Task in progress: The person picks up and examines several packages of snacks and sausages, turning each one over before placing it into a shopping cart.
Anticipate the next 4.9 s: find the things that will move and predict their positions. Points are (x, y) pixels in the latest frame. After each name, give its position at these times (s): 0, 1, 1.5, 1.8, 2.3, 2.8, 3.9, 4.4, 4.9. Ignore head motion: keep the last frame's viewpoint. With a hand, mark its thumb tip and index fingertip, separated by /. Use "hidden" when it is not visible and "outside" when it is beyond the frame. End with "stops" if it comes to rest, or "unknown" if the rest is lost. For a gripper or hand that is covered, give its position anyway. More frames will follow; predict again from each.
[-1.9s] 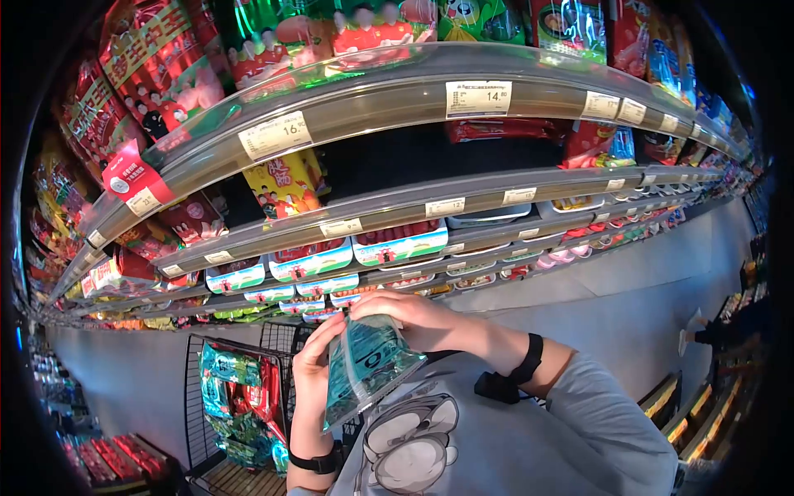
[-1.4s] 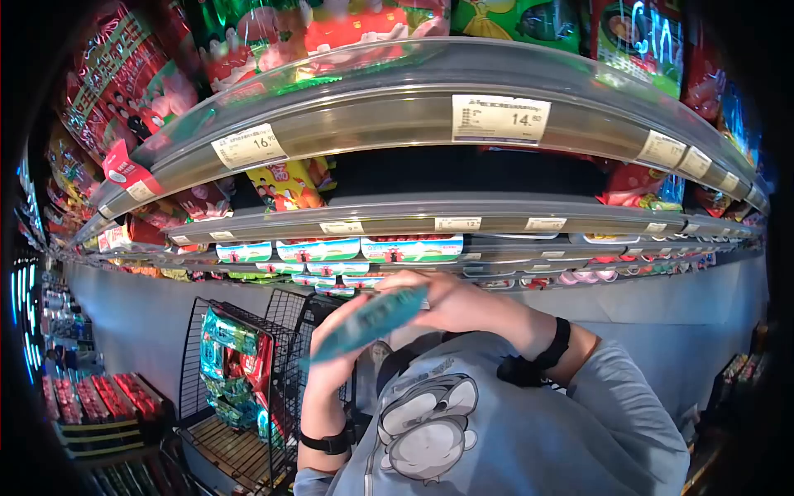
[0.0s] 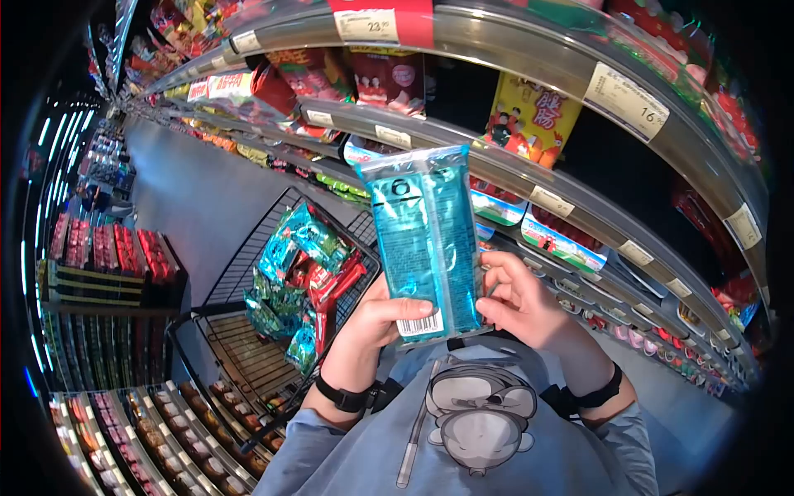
teal sausage packet: (424, 246) (455, 248) (509, 252) (520, 251) (518, 233) (586, 253) (507, 234) (514, 244) (478, 223)
left hand: (427, 310)/(447, 259) (452, 295)/(464, 258) (494, 299)/(500, 264) (507, 301)/(512, 265) (521, 298)/(520, 262) (535, 297)/(533, 236) (496, 330)/(504, 255) (468, 343)/(515, 256) (472, 261)/(487, 233)
right hand: (479, 307)/(476, 263) (492, 318)/(496, 273) (523, 324)/(536, 283) (530, 326)/(543, 285) (549, 318)/(574, 268) (590, 286)/(571, 255) (542, 297)/(549, 241) (534, 284)/(524, 241) (531, 297)/(547, 224)

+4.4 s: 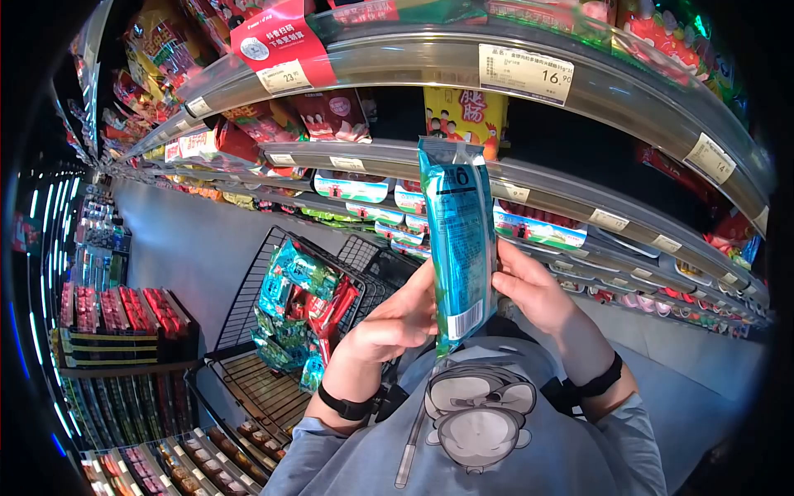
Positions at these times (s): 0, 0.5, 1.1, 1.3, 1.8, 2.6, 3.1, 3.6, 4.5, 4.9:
teal sausage packet: (459, 242) (417, 231) (408, 232) (406, 229) (408, 225) (590, 194) hidden hidden hidden hidden
left hand: (418, 343)/(461, 253) (419, 266)/(437, 237) (401, 266)/(427, 228) (401, 265)/(428, 227) (433, 259)/(428, 232) (566, 241)/(573, 176) (567, 118)/(559, 98) (566, 192)/(567, 162) (298, 391)/(295, 381) (281, 388)/(279, 379)
right hand: (492, 276)/(478, 236) (481, 290)/(478, 217) (481, 278)/(473, 233) (482, 276)/(473, 233) (492, 279)/(493, 218) (596, 228)/(607, 191) (596, 100)/(602, 76) (599, 151)/(601, 139) (320, 289)/(314, 263) (315, 289)/(319, 268)

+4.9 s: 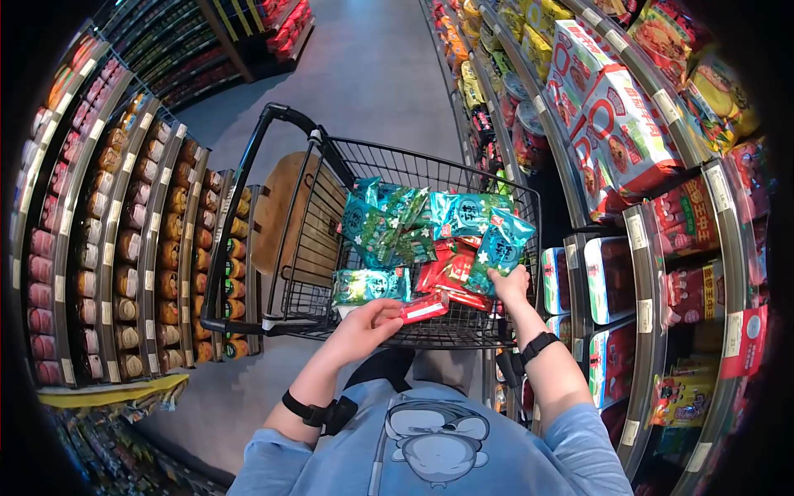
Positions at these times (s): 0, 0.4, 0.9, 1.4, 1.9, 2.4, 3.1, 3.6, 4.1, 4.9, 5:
teal sausage packet: (500, 249) (545, 296) (628, 395) (627, 438) (629, 415) (624, 419) (665, 425) (634, 493) (650, 492) hidden hidden
left hand: (400, 324)/(402, 306) (493, 311)/(487, 247) (614, 375)/(620, 323) (614, 401)/(627, 368) (617, 384)/(619, 357) (625, 347)/(619, 352) (630, 447)/(645, 421) outside/(635, 478) (644, 490)/(660, 469) (676, 459)/(687, 449) (678, 455)/(688, 445)
right hand: (492, 275)/(514, 270) (569, 310)/(543, 295) (658, 434)/(629, 389) (599, 465)/(637, 441) (631, 458)/(626, 425) (633, 456)/(615, 424) (597, 488)/(645, 473) outside/(611, 485) (644, 495)/(650, 489) (657, 471)/(663, 468) (657, 470)/(663, 466)

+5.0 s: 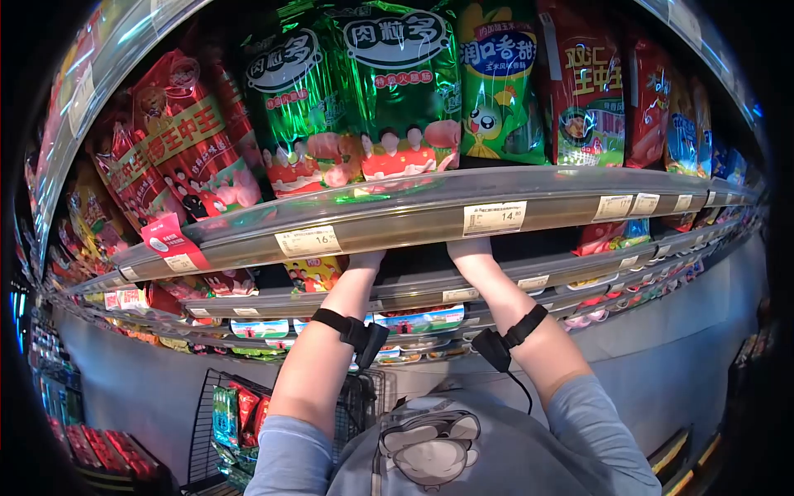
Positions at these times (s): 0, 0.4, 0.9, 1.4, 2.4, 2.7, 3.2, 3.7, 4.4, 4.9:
teal sausage packet: (226, 414) (226, 414) (226, 414) (226, 414) (226, 420) (226, 428) (194, 431) (236, 390) (393, 281) (390, 266)
left hand: (402, 204)/(394, 186) (401, 207)/(395, 188) (410, 218)/(407, 202) (333, 336)/(328, 305) outside outside (210, 462)/(190, 442) (246, 437)/(238, 400) (378, 317)/(350, 275) (414, 277)/(388, 243)
right hand: (446, 215)/(447, 201) (428, 200)/(433, 184) (425, 250)/(428, 235) (328, 327)/(318, 321) (238, 426)/(209, 419) (236, 431)/(219, 420) (197, 443)/(183, 415) (237, 404)/(234, 395) (410, 291)/(408, 261) (403, 213)/(407, 196)

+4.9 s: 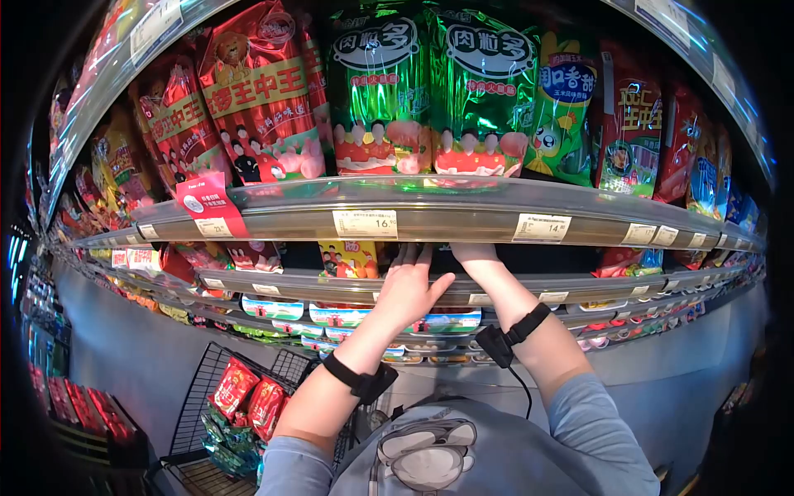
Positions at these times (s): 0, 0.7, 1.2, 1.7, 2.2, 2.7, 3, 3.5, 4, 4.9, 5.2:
teal sausage packet: (426, 261) (422, 244) stops
teal sausage packet: (229, 439) (229, 439) (229, 439) (229, 440) (225, 438) (217, 393) (232, 389) (246, 367) (238, 376) (249, 371) (236, 369)
left hand: (450, 276)/(429, 240) (421, 316)/(407, 274) (273, 423)/(262, 400) (225, 468)/(236, 472) (214, 463)/(220, 464) (204, 442)/(187, 433) (211, 431)/(196, 409) (210, 409)/(193, 393) (215, 449)/(211, 391) (213, 448)/(219, 393) (224, 414)/(229, 382)
right hand: (444, 213)/(449, 197) (447, 225)/(457, 209) (276, 385)/(272, 380) (236, 451)/(223, 440) (235, 443)/(236, 439) (185, 424)/(180, 399) (197, 417)/(191, 387) (211, 400)/(212, 379) (221, 411)/(219, 371) (221, 402)/(222, 376) (219, 416)/(208, 382)

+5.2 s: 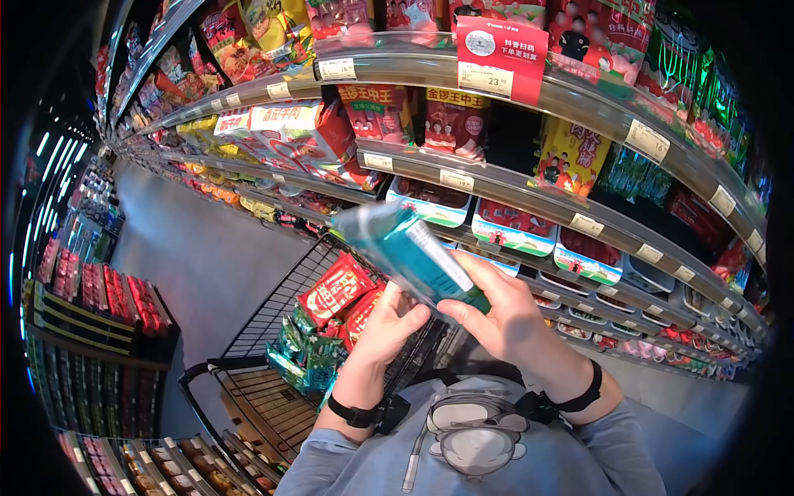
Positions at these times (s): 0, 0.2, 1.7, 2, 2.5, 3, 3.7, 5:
teal sausage packet: (409, 258) (409, 273) (622, 297) (654, 245) (721, 216) hidden hidden hidden
left hand: (426, 307)/(426, 266) (433, 314)/(431, 278) (559, 252)/(554, 226) (584, 193)/(589, 200) (650, 256)/(649, 223) (671, 251)/(662, 213) (666, 243)/(656, 202) (626, 279)/(626, 240)
right hand: (449, 303)/(451, 250) (452, 305)/(440, 250) (572, 354)/(542, 318) (611, 301)/(605, 273) (684, 236)/(680, 226) (668, 199)/(669, 188) (660, 194)/(657, 185) (629, 216)/(624, 202)

